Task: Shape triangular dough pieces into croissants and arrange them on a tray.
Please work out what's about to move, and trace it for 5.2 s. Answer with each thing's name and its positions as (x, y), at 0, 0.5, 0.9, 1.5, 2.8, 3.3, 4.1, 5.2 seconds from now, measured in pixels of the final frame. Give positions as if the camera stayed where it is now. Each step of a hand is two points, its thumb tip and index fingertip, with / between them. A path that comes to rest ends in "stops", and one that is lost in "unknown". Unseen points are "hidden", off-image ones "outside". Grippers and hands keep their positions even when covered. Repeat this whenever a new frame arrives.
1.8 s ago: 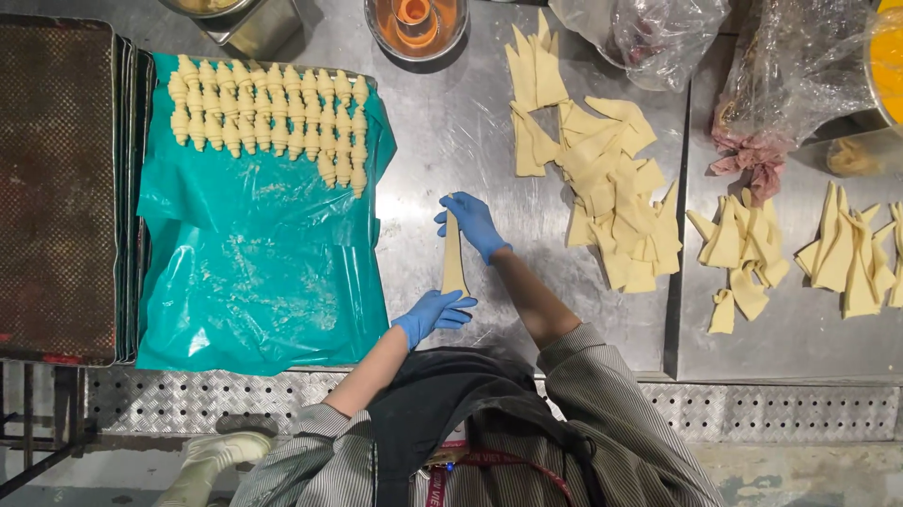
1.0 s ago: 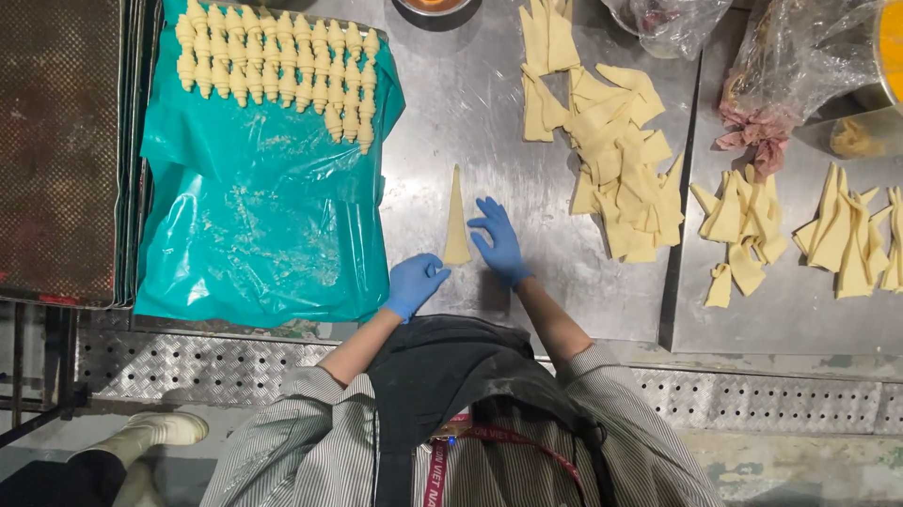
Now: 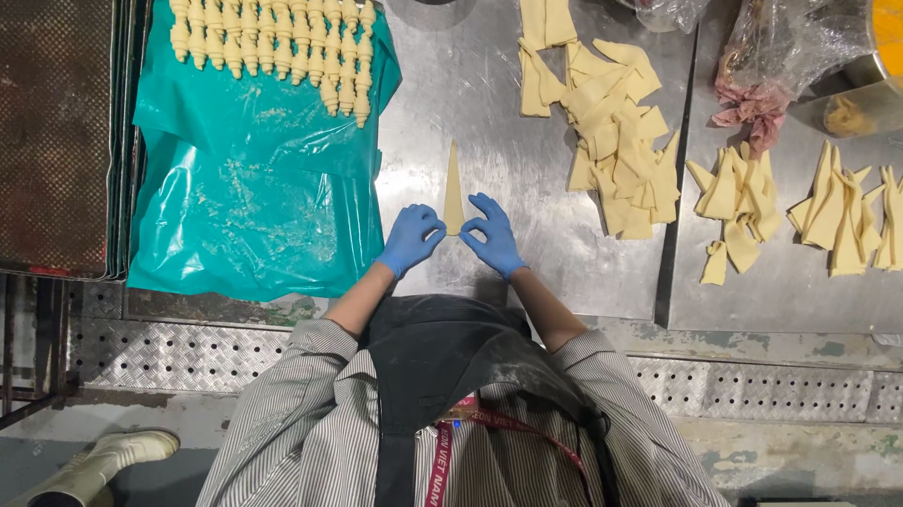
dough triangle rolled into a croissant: (453, 201) (451, 196) (451, 194) (453, 191) (475, 176) (475, 208) (491, 214) (471, 210)
left hand: (443, 233)/(443, 227) (450, 235)/(445, 231) (453, 230)/(450, 227) (453, 221)/(451, 214) (469, 175)/(469, 160) (467, 202)/(477, 180) (481, 219)/(488, 181) (453, 203)/(483, 191)
right hand: (461, 236)/(464, 231) (453, 231)/(463, 226) (454, 226)/(460, 222) (455, 223)/(459, 218) (493, 186)/(485, 172) (507, 211)/(505, 196) (515, 216)/(519, 202) (490, 213)/(506, 210)

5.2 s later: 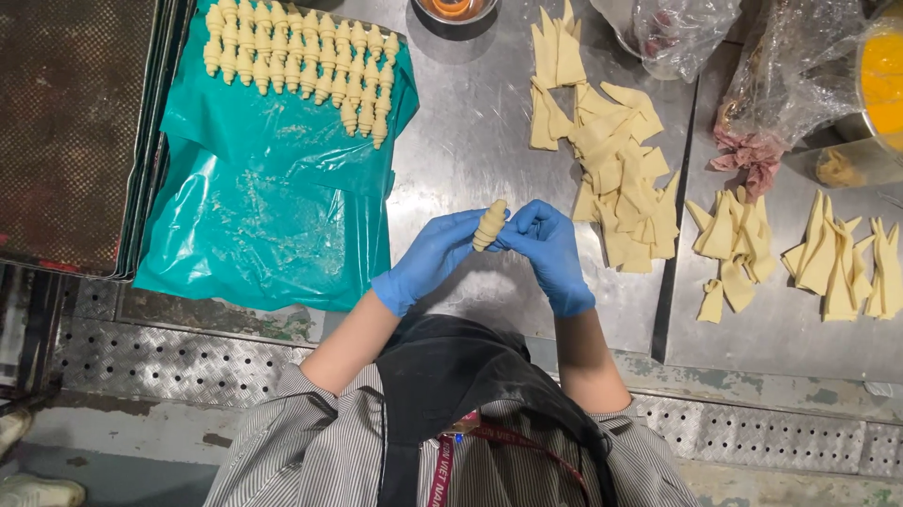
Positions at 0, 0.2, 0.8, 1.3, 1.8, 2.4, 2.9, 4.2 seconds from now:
dough triangle rolled into a croissant: (490, 225) (463, 193) (310, 97) (357, 128) stops
dough triangle rolled into a croissant: hidden hidden hidden hidden (632, 197) (573, 224) (515, 282) (505, 267)
left hand: (470, 221)/(497, 213) (449, 191)/(472, 182) (323, 108)/(309, 102) (449, 221)/(451, 213) (460, 241)/(462, 231) (563, 254)/(569, 243) (526, 288)/(537, 295) (501, 285)/(500, 300)
right hand: (503, 233)/(518, 232) (499, 221)/(510, 220) (508, 220)/(506, 225) (623, 211)/(631, 204) (625, 204)/(636, 200) (628, 216)/(615, 196) (532, 260)/(523, 244) (504, 257)/(501, 247)

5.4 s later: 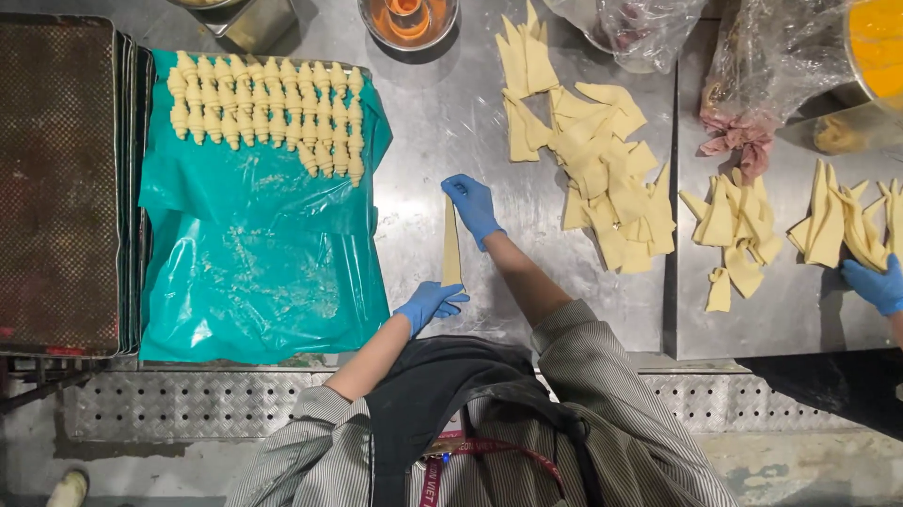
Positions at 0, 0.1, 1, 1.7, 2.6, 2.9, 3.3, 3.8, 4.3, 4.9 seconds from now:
dough triangle rolled into a croissant: (451, 251) (451, 254) (439, 242) (442, 233) (439, 237) (439, 234) (442, 230) (440, 234) (440, 223) (440, 214)
left hand: (461, 284)/(463, 294) (463, 284)/(463, 296) (438, 280)/(434, 273) (442, 268)/(435, 267) (435, 270)/(431, 264) (438, 261)/(433, 249) (441, 255)/(435, 242) (436, 263)/(430, 245) (439, 253)/(441, 248) (442, 226)/(446, 212)
right hand: (444, 186)/(446, 185) (442, 189)/(445, 186) (449, 283)/(450, 277) (442, 268)/(447, 265) (446, 263)/(452, 260) (444, 256)/(453, 254) (442, 253)/(454, 248) (444, 262)/(454, 252) (451, 232)/(452, 229) (473, 224)/(471, 217)

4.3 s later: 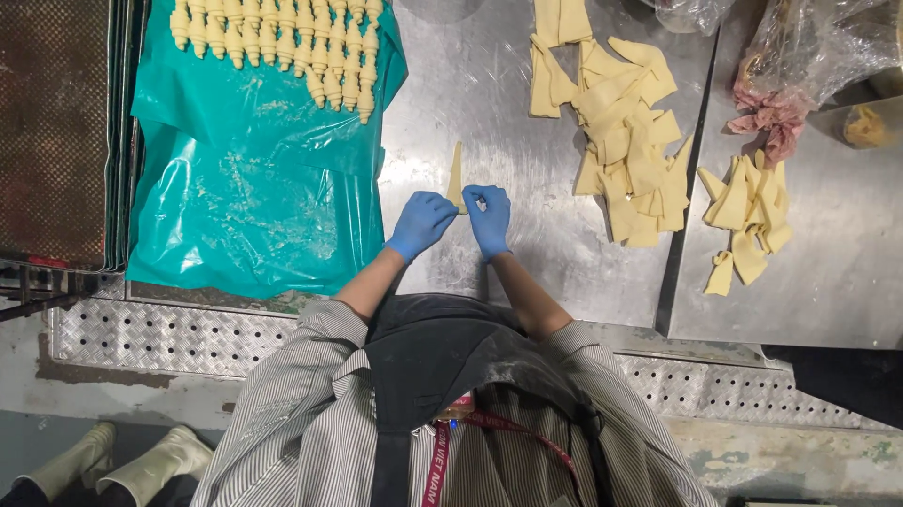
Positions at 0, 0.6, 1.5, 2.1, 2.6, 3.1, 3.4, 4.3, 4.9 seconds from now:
dough triangle rolled into a croissant: (456, 186) (457, 176) (484, 228) (487, 249) (474, 240) (467, 231) (468, 224) (283, 72) (297, 68)
left hand: (452, 217)/(455, 212) (458, 189)/(464, 174) (469, 231)/(487, 203) (476, 261)/(489, 219) (477, 264)/(483, 224) (461, 244)/(468, 206) (454, 224)/(479, 204) (290, 74)/(275, 69) (447, 206)/(447, 192)
right hand: (466, 197)/(468, 193) (490, 191)/(488, 183) (522, 231)/(517, 229) (513, 259)/(509, 251) (494, 256)/(494, 244) (490, 248)/(483, 240) (483, 230)/(493, 228) (484, 199)/(482, 210) (635, 192)/(653, 179)

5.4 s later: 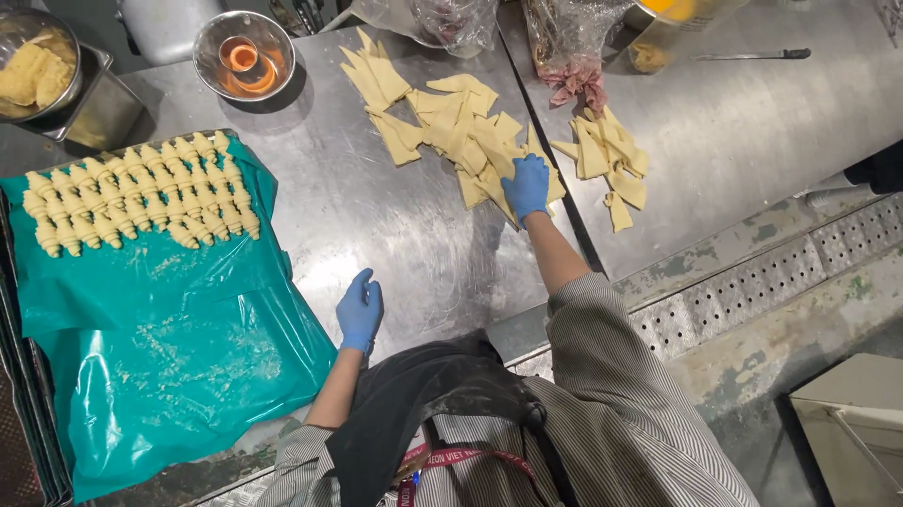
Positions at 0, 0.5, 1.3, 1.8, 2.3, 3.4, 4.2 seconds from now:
small folded dough piece: (618, 211) (618, 211) (621, 210) (581, 197) (460, 180) stops
flat dough triangle: (629, 189) (629, 189) (629, 189) (629, 189) (627, 155) (634, 159) (634, 159)
long dough triangle: hidden hidden hidden hidden hidden (506, 191) (411, 228)
left hand: (375, 282)/(368, 271) (375, 280)/(371, 272) (377, 279)/(375, 274) (375, 276)/(372, 273) (371, 272)/(368, 268) (380, 265)/(375, 262) (406, 244)/(405, 227)
right hand: (502, 180)/(517, 159) (473, 193)/(482, 180) (615, 214)/(638, 212) (574, 194)/(578, 192) (616, 167)/(638, 151) (498, 190)/(509, 183) (417, 225)/(428, 213)

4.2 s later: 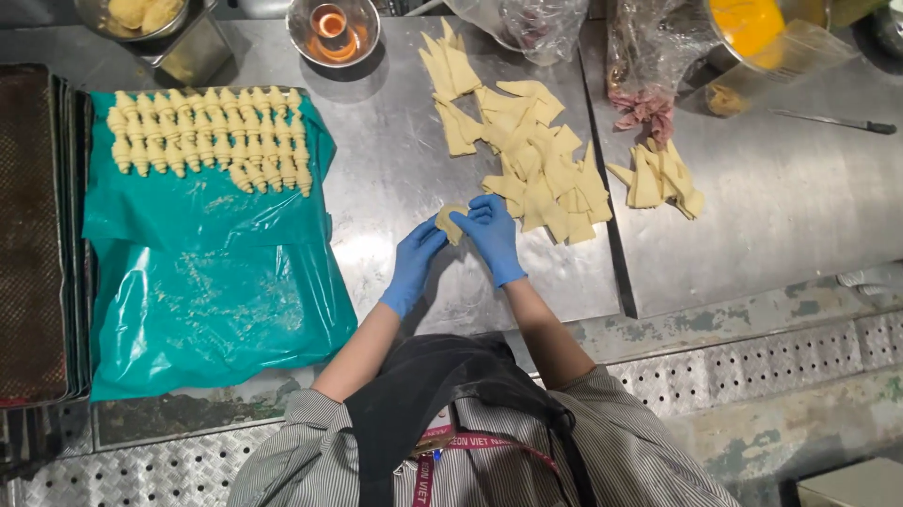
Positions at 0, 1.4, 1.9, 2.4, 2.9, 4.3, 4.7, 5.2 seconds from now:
long dough triangle: (450, 218) (419, 243) (424, 255) (431, 253) (426, 252) (430, 255) (429, 256) (430, 267)
left hand: (442, 233)/(445, 217) (403, 252)/(407, 251) (431, 276)/(438, 270) (441, 286)/(447, 291) (438, 294)/(440, 302) (438, 294)/(440, 303) (440, 290)/(440, 302) (447, 306)/(445, 321)
right hand: (456, 217)/(470, 208) (433, 243)/(415, 269) (421, 251)/(412, 247) (419, 206)/(415, 210) (412, 169)/(407, 176) (423, 193)/(416, 196) (417, 185)/(408, 195) (408, 190)/(405, 182)

